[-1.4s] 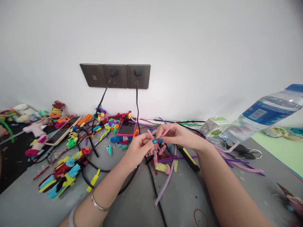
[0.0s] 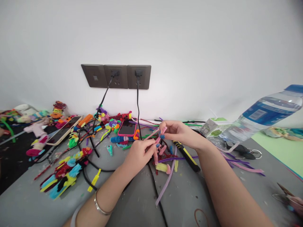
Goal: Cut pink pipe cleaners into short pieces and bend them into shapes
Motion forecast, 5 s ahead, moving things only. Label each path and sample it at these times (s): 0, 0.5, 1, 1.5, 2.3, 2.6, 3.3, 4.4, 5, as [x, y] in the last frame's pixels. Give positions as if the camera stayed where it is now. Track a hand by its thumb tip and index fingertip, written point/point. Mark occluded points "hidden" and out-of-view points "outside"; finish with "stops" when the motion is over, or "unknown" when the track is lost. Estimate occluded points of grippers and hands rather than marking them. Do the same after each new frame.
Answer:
short pink pipe cleaner piece: [160, 136] [159, 135] [154, 133] [152, 133] [150, 134] [150, 135] [151, 135] [160, 156] [160, 148]
left hand: [156, 145]/[157, 155] [154, 143]/[157, 150] [152, 134]/[149, 134] [150, 132]/[145, 133] [153, 135]/[150, 132] [152, 135]/[148, 134] [150, 132]/[145, 134] [169, 165]/[161, 160] [165, 147]/[161, 151]
right hand: [160, 135]/[163, 135] [160, 134]/[162, 134] [157, 133]/[160, 135] [154, 135]/[158, 136] [155, 135]/[160, 137] [155, 137]/[159, 139] [157, 138]/[159, 137] [159, 154]/[159, 154] [159, 143]/[161, 144]

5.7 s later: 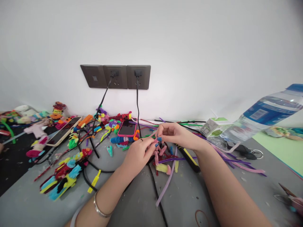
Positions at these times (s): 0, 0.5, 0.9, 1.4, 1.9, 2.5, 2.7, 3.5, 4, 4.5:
short pink pipe cleaner piece: [157, 140] [157, 138] [155, 138] [150, 131] [145, 130] [147, 132] [152, 135] [157, 149] [157, 149] hidden
left hand: [155, 144]/[157, 148] [153, 142]/[157, 147] [152, 142]/[155, 142] [146, 133]/[144, 132] [144, 130]/[141, 130] [144, 129]/[143, 131] [149, 135]/[148, 134] [134, 131]/[137, 119] [135, 133]/[134, 119] [154, 151]/[161, 147]
right hand: [157, 138]/[160, 139] [157, 137]/[160, 138] [155, 137]/[157, 138] [155, 131]/[154, 133] [161, 136]/[152, 136] [163, 136]/[158, 137] [163, 141]/[159, 141] [161, 140]/[157, 139] [159, 138]/[157, 139] [163, 145]/[157, 141]

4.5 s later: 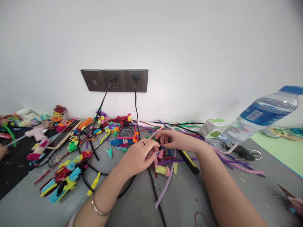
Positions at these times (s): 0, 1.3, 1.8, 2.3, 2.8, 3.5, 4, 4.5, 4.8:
short pink pipe cleaner piece: hidden hidden hidden hidden [158, 132] [160, 136] [167, 126] [167, 132] [162, 136]
left hand: [153, 153]/[160, 149] [148, 145]/[153, 144] [149, 150]/[157, 146] [149, 151]/[155, 150] [153, 150]/[155, 150] [150, 144]/[154, 143] [157, 156]/[161, 155] [154, 146]/[151, 142] [154, 146]/[152, 140]
right hand: [162, 146]/[156, 143] [154, 136]/[149, 128] [161, 142]/[157, 141] [165, 148]/[156, 141] [166, 124]/[165, 127] [165, 126]/[162, 130] [166, 121]/[165, 129] [161, 135]/[162, 136] [158, 139]/[161, 140]

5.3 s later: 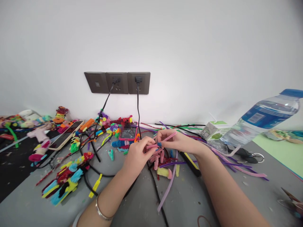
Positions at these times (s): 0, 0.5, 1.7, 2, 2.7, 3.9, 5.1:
short pink pipe cleaner piece: [163, 140] [164, 139] [164, 139] [161, 138] [158, 138] [156, 138] [162, 138]
short pink pipe cleaner piece: [153, 146] [156, 144] [161, 141] [159, 139] [157, 140] [155, 140] [161, 140]
left hand: [155, 147]/[155, 146] [155, 148]/[156, 145] [156, 142]/[155, 140] [154, 138]/[151, 141] [156, 140]/[152, 141] [156, 141]/[154, 142] [161, 147]/[160, 146]
right hand: [159, 145]/[161, 145] [158, 144]/[164, 144] [158, 143]/[165, 143] [157, 142]/[158, 141] [157, 141]/[157, 143] [155, 141]/[156, 142] [162, 134]/[163, 134]

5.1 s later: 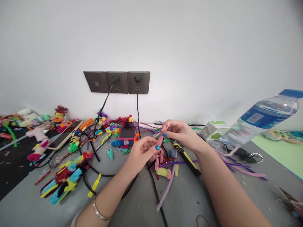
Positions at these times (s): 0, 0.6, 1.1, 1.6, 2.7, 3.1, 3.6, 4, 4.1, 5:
short pink pipe cleaner piece: [161, 137] [159, 139] [158, 137] [154, 138] [151, 135] [152, 140] [148, 136] [150, 138] [151, 139] [154, 140]
short pink pipe cleaner piece: [160, 139] [159, 140] [157, 138] [153, 139] [150, 136] [152, 140] [148, 136] [150, 138] [151, 139] [154, 141]
left hand: [161, 146]/[160, 145] [155, 148]/[158, 151] [154, 146]/[154, 149] [151, 137]/[149, 137] [148, 136]/[143, 136] [151, 136]/[146, 138] [146, 132]/[142, 132] [147, 134]/[143, 135] [148, 136]/[145, 137] [152, 139]/[148, 139]
right hand: [162, 134]/[162, 133] [158, 136]/[159, 135] [159, 135]/[160, 134] [156, 141]/[159, 142] [164, 132]/[164, 132] [215, 106]/[215, 113] [208, 104]/[207, 112] [190, 109]/[185, 115] [185, 112]/[179, 118] [160, 141]/[160, 139]

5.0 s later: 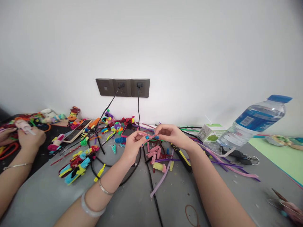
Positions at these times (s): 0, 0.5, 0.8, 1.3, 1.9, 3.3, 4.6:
short pink pipe cleaner piece: [151, 137] [152, 137] [153, 138] [156, 143] [160, 155] [155, 142] [152, 137]
short pink pipe cleaner piece: [151, 137] [152, 138] [153, 139] [156, 143] [160, 156] [155, 143] [151, 137]
left hand: [149, 136]/[146, 137] [151, 136]/[147, 136] [154, 139]/[149, 139] [158, 145]/[152, 142] [163, 160]/[150, 148] [157, 145]/[156, 154] [152, 141]/[153, 149]
right hand: [155, 137]/[156, 136] [156, 138]/[156, 138] [155, 137]/[155, 136] [156, 141]/[156, 140] [159, 155]/[161, 153] [155, 139]/[156, 141] [154, 136]/[154, 138]

